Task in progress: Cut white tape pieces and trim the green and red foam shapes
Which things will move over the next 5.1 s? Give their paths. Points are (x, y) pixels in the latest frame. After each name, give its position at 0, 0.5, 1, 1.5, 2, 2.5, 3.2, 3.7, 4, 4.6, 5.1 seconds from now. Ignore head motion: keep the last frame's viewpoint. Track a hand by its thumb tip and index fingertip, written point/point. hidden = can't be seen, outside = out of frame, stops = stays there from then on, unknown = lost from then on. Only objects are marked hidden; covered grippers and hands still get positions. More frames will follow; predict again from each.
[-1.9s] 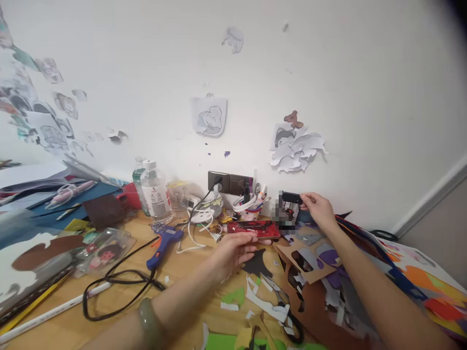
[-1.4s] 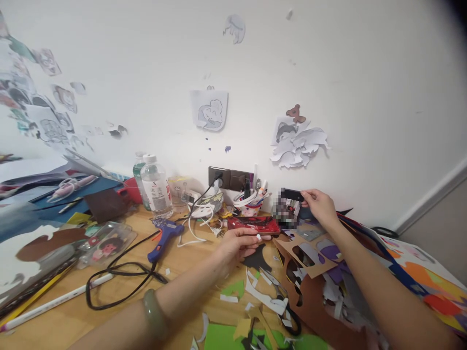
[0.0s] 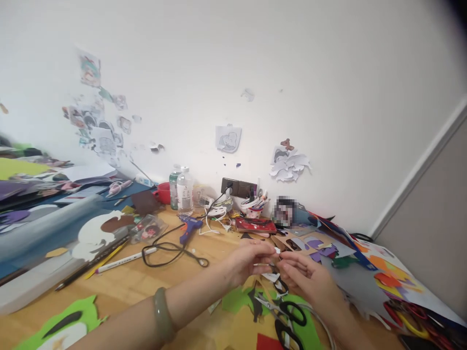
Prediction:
small white cutout piece: (277, 251) (275, 302) (276, 325) (301, 320) (332, 284) (313, 289) (329, 287) (299, 300) (293, 306) (292, 317) (290, 327)
curved white foam scrap: (265, 272) (265, 272) (265, 272) (265, 272) (265, 272) (271, 277) (281, 285) (278, 310) (273, 314) outside outside
left hand: (277, 251)/(276, 251) (269, 316)/(270, 315) (254, 283)/(269, 311) (225, 248)/(256, 254) (219, 245)/(222, 245) (270, 266)/(268, 259) (284, 283)/(287, 279) (292, 295)/(288, 295) (284, 296)/(285, 297) outside (292, 333)/(288, 330)
right hand: (283, 262)/(279, 257) (276, 309)/(275, 315) (274, 333)/(276, 344) (299, 324)/(292, 310) (330, 291)/(332, 287) (308, 292)/(309, 291) (328, 293)/(324, 291) (300, 305)/(300, 309) (294, 307)/(294, 314) (302, 306)/(304, 317) (292, 325)/(294, 335)

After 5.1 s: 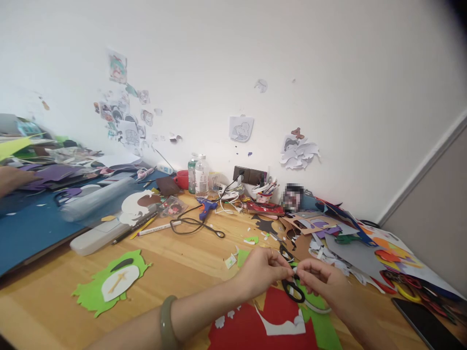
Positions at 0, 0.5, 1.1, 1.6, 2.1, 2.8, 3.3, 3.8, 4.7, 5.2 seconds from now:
roll of white tape: (314, 294) (314, 294) (337, 264) (325, 267) (341, 239) (341, 262) (380, 264) (398, 277) (311, 261) (318, 261)
small white cutout piece: (295, 271) (288, 257) (291, 253) hidden hidden hidden hidden (320, 241) (301, 232) (297, 232)
red foam sheet: (263, 325) (263, 325) (320, 308) (335, 301) (330, 302) (293, 298) (301, 305) stops
yellow foam scrap: (253, 285) (253, 285) (253, 285) (253, 285) (311, 249) (318, 251) (322, 261) stops
left hand: (296, 272)/(293, 274) (289, 262)/(289, 265) (289, 255)/(289, 257) outside outside (305, 277)/(307, 276) unknown
right hand: (296, 269)/(298, 278) (312, 262)/(308, 263) (351, 258)/(347, 247) (337, 258)/(335, 251) (352, 230)/(349, 227) (337, 254)/(336, 257) (376, 256)/(366, 253) (370, 253)/(361, 246) (324, 255)/(322, 247) (334, 258)/(329, 241)

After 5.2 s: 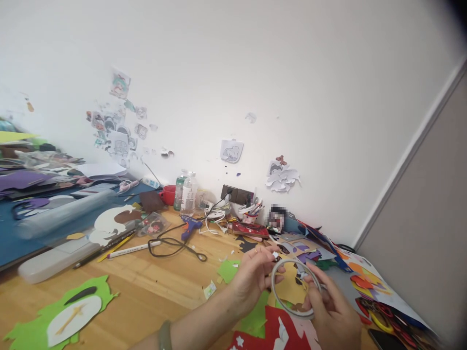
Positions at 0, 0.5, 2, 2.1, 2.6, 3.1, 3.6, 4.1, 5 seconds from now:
roll of white tape: (295, 287) (285, 291) (270, 263) (283, 269) (323, 282) (321, 286) (315, 287) (307, 287) (310, 291)
small white cutout piece: (276, 256) hidden hidden hidden hidden (292, 286) hidden hidden (284, 277)
left hand: (275, 256)/(273, 258) (291, 269)/(285, 271) (271, 252)/(269, 256) (281, 266)/(279, 270) (285, 271)/(283, 275) (289, 286)/(290, 289) (282, 279)/(288, 290) (286, 276)/(286, 279) (285, 273)/(280, 275)
right hand: (310, 283)/(307, 266) (292, 292)/(294, 273) (291, 282)/(273, 276) (301, 275)/(275, 272) (319, 276)/(310, 271) (294, 288)/(293, 281) (292, 287)/(293, 287) (290, 281)/(290, 276) (289, 280)/(290, 273)

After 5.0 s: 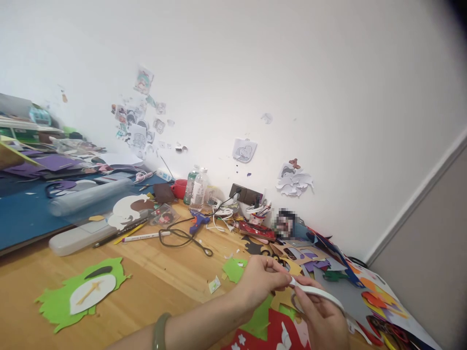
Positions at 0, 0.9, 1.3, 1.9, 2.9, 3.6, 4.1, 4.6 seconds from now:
roll of white tape: (320, 299) (346, 316) (346, 314) (357, 318) (350, 320) (349, 319) stops
small white cutout piece: (293, 282) (291, 277) (297, 279) hidden (298, 284) (298, 285) (299, 288) (299, 294)
left hand: (294, 278)/(289, 279) (291, 274)/(291, 277) (297, 275)/(293, 276) (296, 278)/(301, 280) (296, 283)/(299, 286) (297, 285)/(300, 287) (298, 288)/(299, 291) (297, 292)/(297, 295)
right hand: (298, 286)/(298, 279) (308, 287)/(314, 288) (313, 287)/(317, 287) (323, 292)/(330, 292) (308, 293)/(311, 295) stops

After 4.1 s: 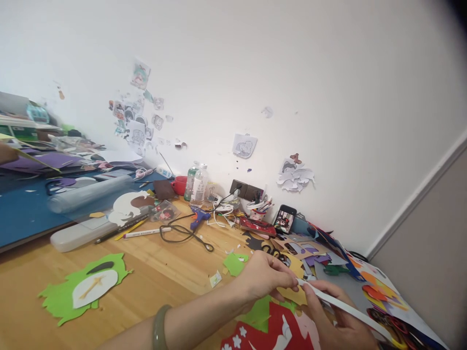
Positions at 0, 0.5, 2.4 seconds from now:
roll of white tape: (350, 313) (348, 314) (384, 320)
small white cutout piece: (301, 283) (300, 288) (292, 276)
left hand: (299, 283)/(300, 285) (298, 287)/(298, 290) (295, 269)/(294, 274)
right hand: (309, 287)/(313, 290) (307, 289)/(309, 292) (367, 290)/(349, 285)

